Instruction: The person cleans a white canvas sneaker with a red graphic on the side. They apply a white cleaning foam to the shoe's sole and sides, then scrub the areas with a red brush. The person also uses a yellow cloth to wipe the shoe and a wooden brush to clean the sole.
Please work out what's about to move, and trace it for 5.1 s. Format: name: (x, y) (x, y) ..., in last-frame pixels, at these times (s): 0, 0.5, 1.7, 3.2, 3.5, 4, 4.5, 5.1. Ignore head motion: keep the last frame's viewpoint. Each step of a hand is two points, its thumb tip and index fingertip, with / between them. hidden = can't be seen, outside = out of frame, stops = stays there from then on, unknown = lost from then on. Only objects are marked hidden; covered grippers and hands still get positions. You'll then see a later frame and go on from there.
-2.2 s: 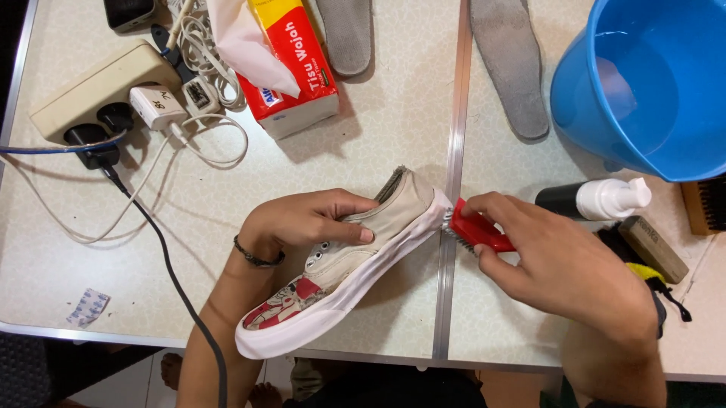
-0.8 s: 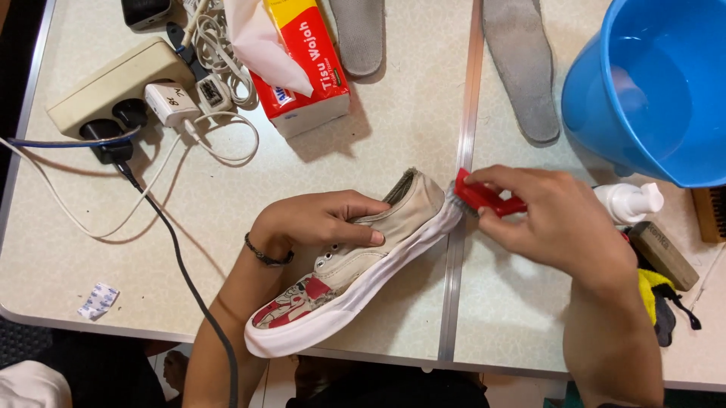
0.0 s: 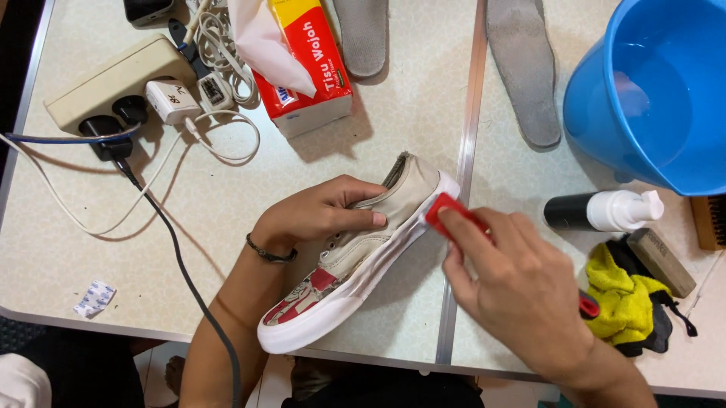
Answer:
red scrubbing brush: (505, 256) (499, 237) (491, 259) (495, 239) (502, 233) (494, 263) (502, 246) (491, 260)
right hand: (458, 242)/(447, 208) (446, 236)/(441, 200) (440, 262)/(427, 223) (448, 238)/(441, 197) (459, 230)/(463, 189) (452, 252)/(460, 223) (459, 245)/(464, 209) (453, 253)/(461, 224)

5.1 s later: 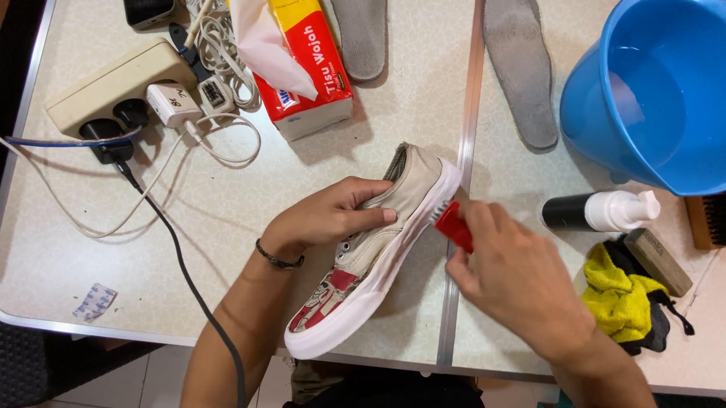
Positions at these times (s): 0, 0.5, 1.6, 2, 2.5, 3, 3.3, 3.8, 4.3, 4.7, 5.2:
red scrubbing brush: (493, 261) (490, 281) (470, 296) (464, 288) (470, 290) (470, 301) (470, 293) (473, 300) (478, 292) (486, 276) (484, 285)
right hand: (455, 254)/(463, 225) (448, 268)/(452, 233) (428, 297)/(433, 287) (423, 294)/(404, 258) (430, 293)/(411, 255) (421, 306)/(402, 274) (421, 302)/(400, 268) (423, 307)/(398, 274) (429, 306)/(400, 277) (429, 291)/(407, 260) (429, 294)/(406, 259)

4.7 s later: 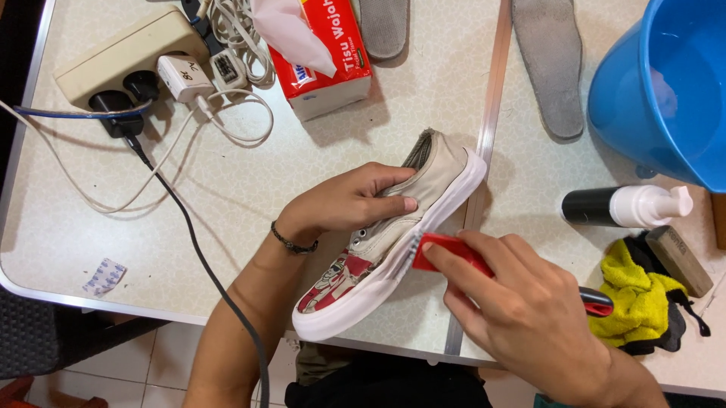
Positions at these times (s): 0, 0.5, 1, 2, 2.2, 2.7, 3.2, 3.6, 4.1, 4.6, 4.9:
red scrubbing brush: (508, 274) (506, 283) (499, 298) (498, 302) (501, 280) (491, 306) (494, 280) (494, 276) (506, 265) (507, 269) (518, 261)
left hand: (420, 205)/(425, 213) (419, 205)/(428, 212) (419, 205)/(420, 214) (421, 207)/(412, 217) (421, 207)/(419, 216) (420, 206)/(416, 216) (413, 185)/(406, 197) (416, 184)/(411, 195) (422, 186)/(411, 198) (427, 193)/(402, 201) (430, 195)/(406, 204)
right hand: (446, 286)/(425, 254) (446, 289)/(425, 252) (444, 297)/(421, 251) (444, 310)/(418, 272) (446, 292)/(430, 247) (440, 307)/(419, 266) (447, 281)/(429, 234) (444, 284)/(422, 243) (446, 274)/(421, 236) (439, 282)/(415, 257) (446, 281)/(423, 257)

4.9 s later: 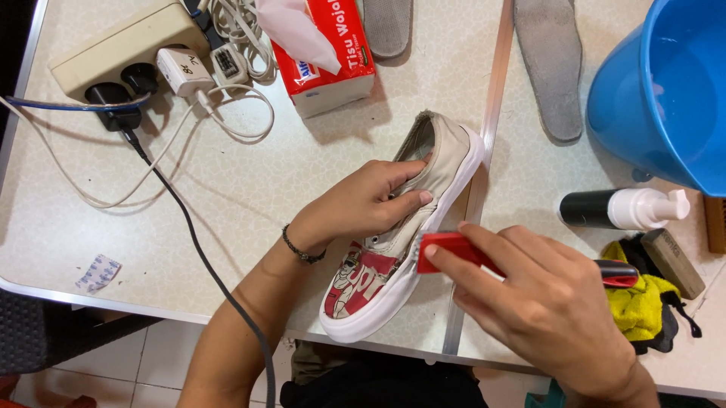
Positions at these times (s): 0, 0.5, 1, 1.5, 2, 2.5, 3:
red scrubbing brush: (522, 262) (520, 250) (517, 244) (501, 277) (491, 302) (493, 313) (506, 288)
right hand: (449, 280)/(427, 257) (450, 272)/(430, 252) (455, 263)/(438, 230) (448, 278)/(428, 240) (441, 303)/(413, 265) (444, 326)/(410, 299) (456, 306)/(420, 267)

